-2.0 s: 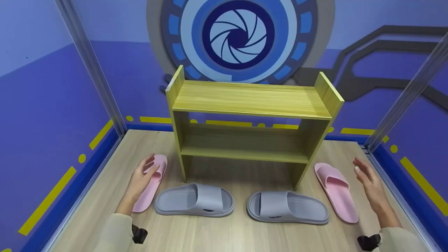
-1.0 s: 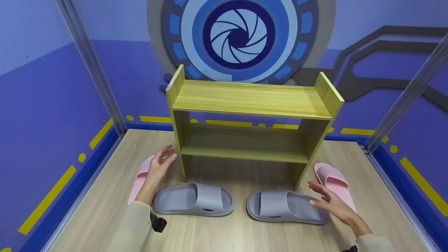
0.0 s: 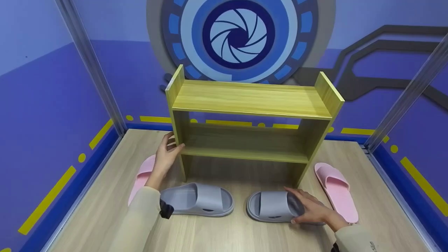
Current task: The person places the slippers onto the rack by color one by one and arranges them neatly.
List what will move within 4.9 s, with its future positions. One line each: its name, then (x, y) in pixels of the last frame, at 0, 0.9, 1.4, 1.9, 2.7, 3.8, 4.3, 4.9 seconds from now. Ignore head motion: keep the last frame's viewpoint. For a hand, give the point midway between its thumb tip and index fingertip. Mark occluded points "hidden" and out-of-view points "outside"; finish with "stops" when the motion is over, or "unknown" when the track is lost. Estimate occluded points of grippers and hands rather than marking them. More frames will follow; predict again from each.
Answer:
gray slipper: (286, 207) (287, 208) (285, 206) (283, 203) (280, 190) (281, 161) (280, 147) (281, 113)
right hand: (291, 206) (288, 208) (288, 205) (286, 202) (282, 190) (284, 159) (284, 145) (286, 110)

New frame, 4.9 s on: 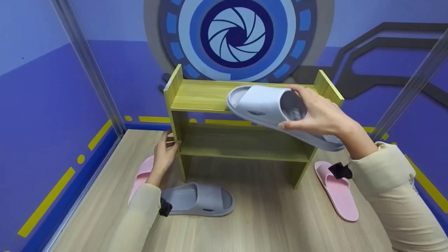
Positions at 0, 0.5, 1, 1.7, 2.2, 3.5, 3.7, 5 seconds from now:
gray slipper: (280, 112) (281, 100) (280, 99) (280, 100) (271, 95) (267, 91) (267, 92) (268, 96)
right hand: (286, 109) (288, 95) (287, 92) (288, 94) (276, 92) (272, 87) (273, 86) (335, 105)

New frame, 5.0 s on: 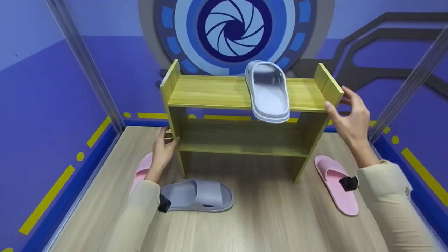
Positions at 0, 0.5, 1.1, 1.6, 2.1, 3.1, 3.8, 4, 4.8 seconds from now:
gray slipper: (195, 195) (195, 195) (195, 195) (195, 195) (195, 195) (195, 195) (198, 199) (203, 197) (217, 187)
left hand: (179, 133) (179, 134) (177, 135) (178, 163) (194, 186) (190, 196) (192, 200) (195, 198) (210, 187)
right hand: (335, 99) (315, 132) (311, 140) stops

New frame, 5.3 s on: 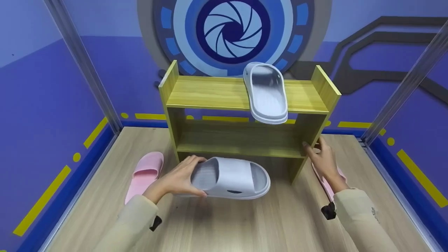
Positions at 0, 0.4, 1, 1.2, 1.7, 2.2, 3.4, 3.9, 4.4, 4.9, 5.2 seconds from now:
gray slipper: (218, 179) (220, 173) (209, 152) (204, 148) (193, 129) (194, 115) (204, 96) (205, 97) (205, 97) (205, 99) (212, 98)
left hand: (210, 180) (211, 174) (199, 154) (193, 148) (182, 132) (183, 118) (200, 105) (197, 101) (189, 108) (186, 122) (201, 120)

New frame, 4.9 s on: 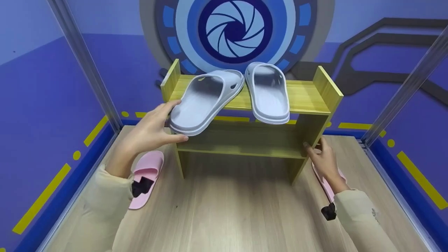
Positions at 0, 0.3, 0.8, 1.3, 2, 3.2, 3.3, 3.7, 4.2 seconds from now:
gray slipper: (206, 99) (213, 97) (222, 93) (224, 90) stops
left hand: (188, 121) (203, 119) (219, 112) (222, 109) (208, 115) (148, 165) (145, 167) (139, 177) (140, 186)

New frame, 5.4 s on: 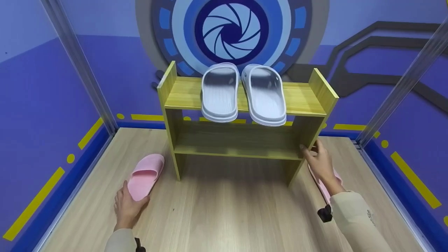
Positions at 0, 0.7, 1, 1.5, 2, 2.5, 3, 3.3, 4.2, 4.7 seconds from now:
pink slipper: (145, 177) (143, 179) (146, 187) (148, 195) (164, 192) (180, 186) (191, 180) (196, 174) (202, 155) (204, 154)
left hand: (140, 192) (132, 194) (132, 199) (131, 204) (148, 199) (164, 194) (175, 188) (179, 184) (191, 169) (195, 169)

